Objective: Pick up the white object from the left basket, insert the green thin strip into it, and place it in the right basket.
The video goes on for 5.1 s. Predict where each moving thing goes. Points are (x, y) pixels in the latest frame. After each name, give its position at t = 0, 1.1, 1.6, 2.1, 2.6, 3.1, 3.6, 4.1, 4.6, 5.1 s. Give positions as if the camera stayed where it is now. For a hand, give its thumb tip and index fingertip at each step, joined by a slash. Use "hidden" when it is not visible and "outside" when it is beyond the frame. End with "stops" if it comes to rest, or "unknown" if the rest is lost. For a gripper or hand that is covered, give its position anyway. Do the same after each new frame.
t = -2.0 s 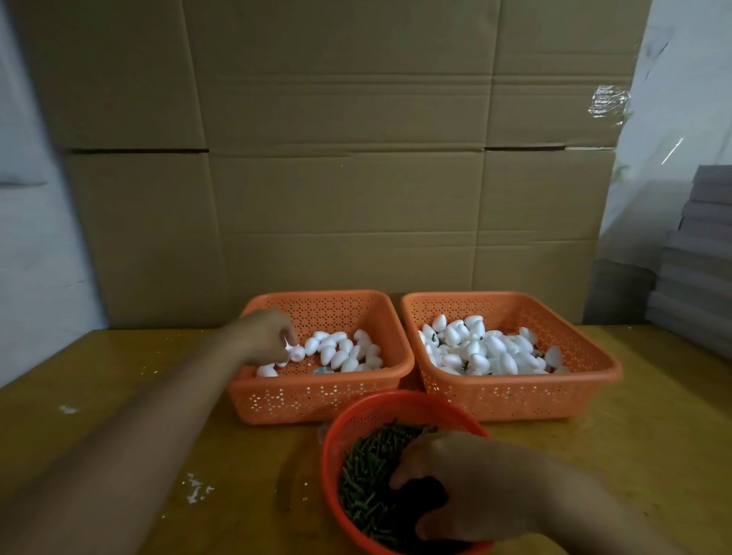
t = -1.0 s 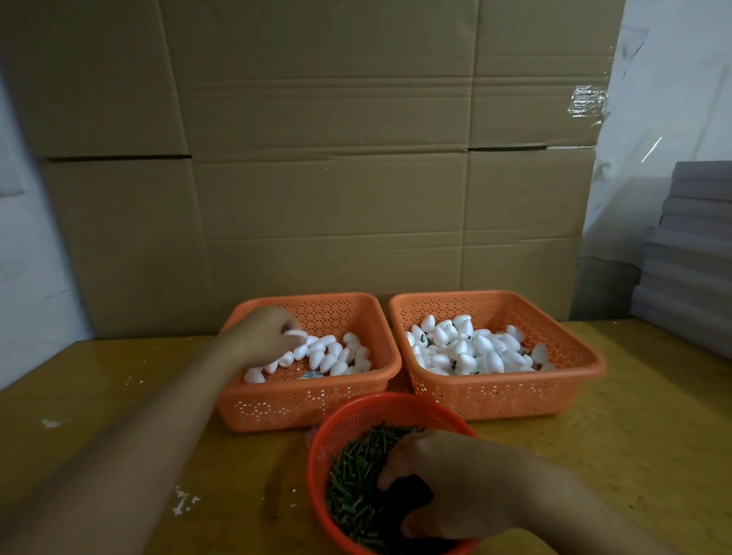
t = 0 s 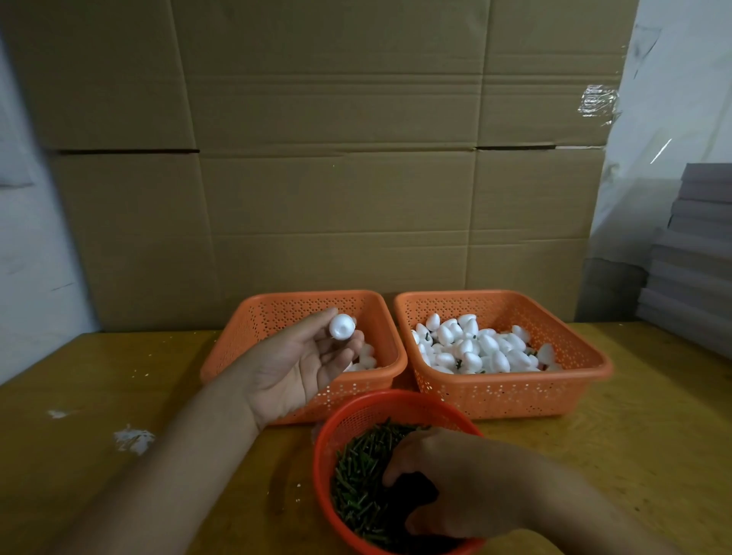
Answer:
white foam bud: (342, 327) (360, 334) (353, 325) (362, 330) (373, 340) (374, 342) (374, 340) (385, 343) (392, 348) (398, 352)
thin green stem: hidden hidden hidden hidden (435, 366) (444, 334) (435, 333) (420, 343) (417, 349) (416, 354)
left hand: (339, 309)/(359, 326) (357, 313)/(371, 334) (350, 308)/(373, 330) (356, 318)/(377, 324) (369, 340)/(379, 325) (372, 344)/(379, 326) (370, 342)/(378, 324) (377, 349)/(387, 328) (388, 352)/(399, 332) (394, 354)/(406, 335)
right hand: (402, 514)/(372, 470) (395, 501)/(371, 470) (393, 475)/(380, 464) (403, 426)/(397, 436) (434, 355)/(418, 336) (437, 346)/(431, 322) (443, 334)/(432, 317) (433, 342)/(431, 351) (429, 346)/(422, 361) (418, 351)/(412, 363)

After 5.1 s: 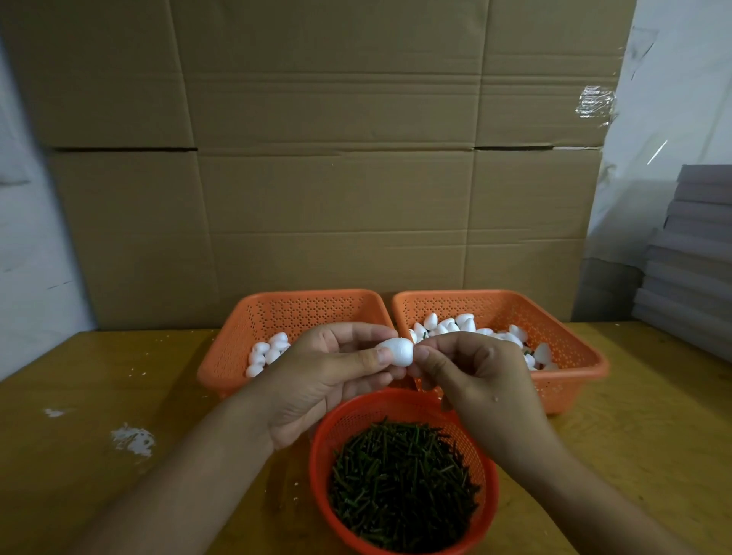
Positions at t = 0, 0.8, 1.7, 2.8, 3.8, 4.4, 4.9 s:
white foam bud: (396, 351) (396, 345) (398, 340) (406, 330) hidden hidden hidden
thin green stem: (414, 354) (400, 368) hidden (410, 352) hidden hidden hidden
left hand: (392, 353)/(404, 335) (391, 343)/(397, 328) (399, 355)/(409, 333) (388, 328)/(394, 308) (291, 309)/(300, 296) unknown
right hand: (415, 350)/(409, 363) (393, 371)/(383, 381) (396, 367)/(389, 389) (401, 357)/(395, 375) (431, 372)/(419, 361) unknown

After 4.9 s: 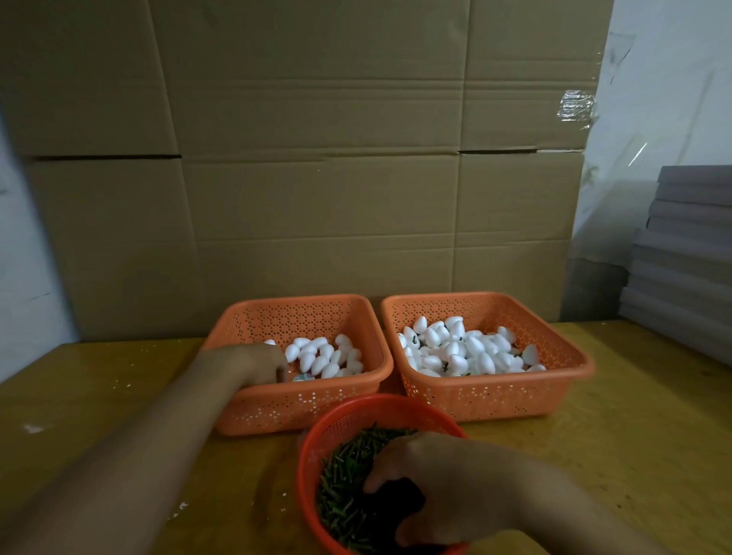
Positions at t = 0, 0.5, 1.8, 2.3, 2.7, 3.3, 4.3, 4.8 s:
white foam bud: hidden hidden (330, 350) (342, 364) (359, 386) (359, 383) stops
thin green stem: hidden hidden (384, 389) (369, 435) (382, 407) stops
left hand: (274, 385)/(288, 385) (291, 386)/(304, 387) (330, 338)/(351, 338) (363, 379)/(360, 348) (376, 402)/(372, 376) (359, 376)/(374, 361) (355, 369)/(367, 353) (359, 371)/(368, 360)
right hand: (391, 514)/(356, 464) (384, 483)/(363, 468) (382, 401)/(378, 403) (368, 444)/(362, 440) (385, 414)/(378, 419) (391, 406)/(383, 408) (392, 406)/(380, 405) (386, 410)/(381, 412)

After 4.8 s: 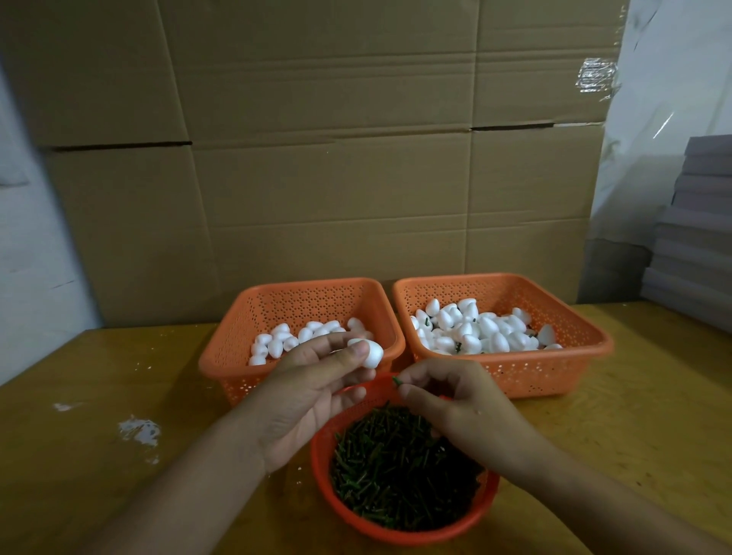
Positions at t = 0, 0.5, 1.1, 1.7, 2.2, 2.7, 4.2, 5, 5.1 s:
white foam bud: (368, 354) (369, 357) (379, 366) (388, 373) (387, 375) (383, 361) (387, 365) (414, 330) (415, 331)
thin green stem: (397, 381) (404, 375) (405, 363) (407, 365) (402, 372) (398, 376) hidden (424, 346) (425, 347)
left hand: (370, 346)/(379, 337) (367, 353)/(378, 339) (381, 368)/(382, 344) (386, 381)/(385, 350) (391, 381)/(386, 352) (384, 364)/(379, 335) (389, 375)/(385, 349) (328, 323)/(347, 321) (316, 329)/(339, 321)
right hand: (398, 386)/(393, 388) (403, 388)/(398, 383) (416, 354)/(408, 358) (418, 356)/(405, 351) (404, 369)/(391, 375) (399, 377)/(393, 383) (398, 379)/(397, 389) (419, 348)/(418, 360) (419, 349)/(417, 357)

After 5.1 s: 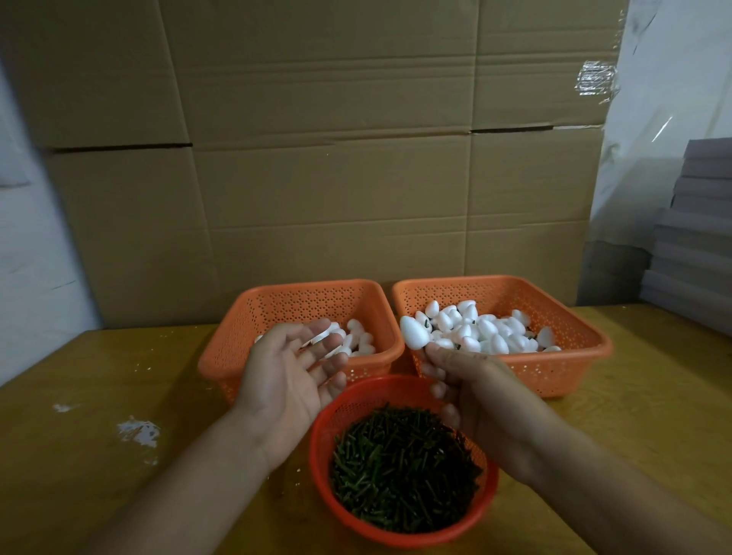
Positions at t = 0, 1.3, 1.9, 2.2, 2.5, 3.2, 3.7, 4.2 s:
white foam bud: hidden hidden hidden hidden (326, 349) (329, 335) (328, 334) (339, 326)
left hand: (315, 331)/(339, 323) (291, 311)/(303, 299) (314, 364)/(325, 349) (320, 365)/(344, 357) (325, 367)/(345, 358) (331, 336)/(342, 325) (336, 335)/(348, 305) (349, 345)/(348, 307)
right hand: (418, 351)/(416, 359) (380, 365)/(371, 364) (381, 494)/(346, 442) (384, 489)/(354, 446) (382, 490)/(354, 446) (378, 465)/(361, 445) (371, 424)/(382, 440) (363, 444)/(380, 453)

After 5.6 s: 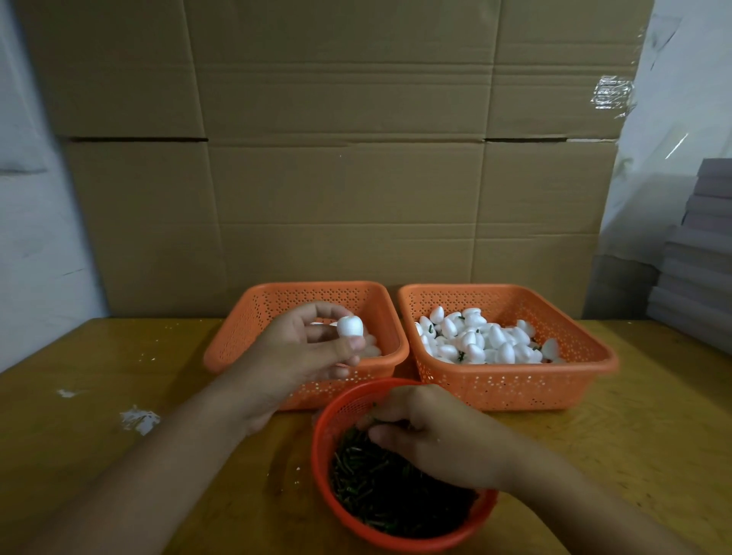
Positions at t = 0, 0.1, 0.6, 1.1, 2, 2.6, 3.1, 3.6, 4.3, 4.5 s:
white foam bud: (350, 328) (353, 330) (358, 338) (359, 340) (363, 348) (375, 354) (374, 352) (386, 338) (380, 343) (379, 341)
thin green stem: hidden hidden (398, 348) (402, 332) (397, 345) (394, 354) (393, 353) (385, 360) stops
left hand: (366, 343)/(356, 317) (365, 346)/(359, 319) (369, 353)/(364, 328) (370, 359)/(367, 331) (374, 368)/(381, 330) (385, 374)/(394, 343) (384, 369)/(393, 336) (377, 352)/(378, 313) (383, 354)/(391, 327) (382, 351)/(391, 329)
right hand: (369, 430)/(357, 433) (369, 427)/(351, 412) (399, 342)/(398, 342) (410, 343)/(403, 335) (406, 331)/(404, 359) (396, 342)/(396, 368) (395, 342)/(389, 369) (375, 369)/(376, 381) (373, 374)/(368, 392) (372, 374)/(363, 389)

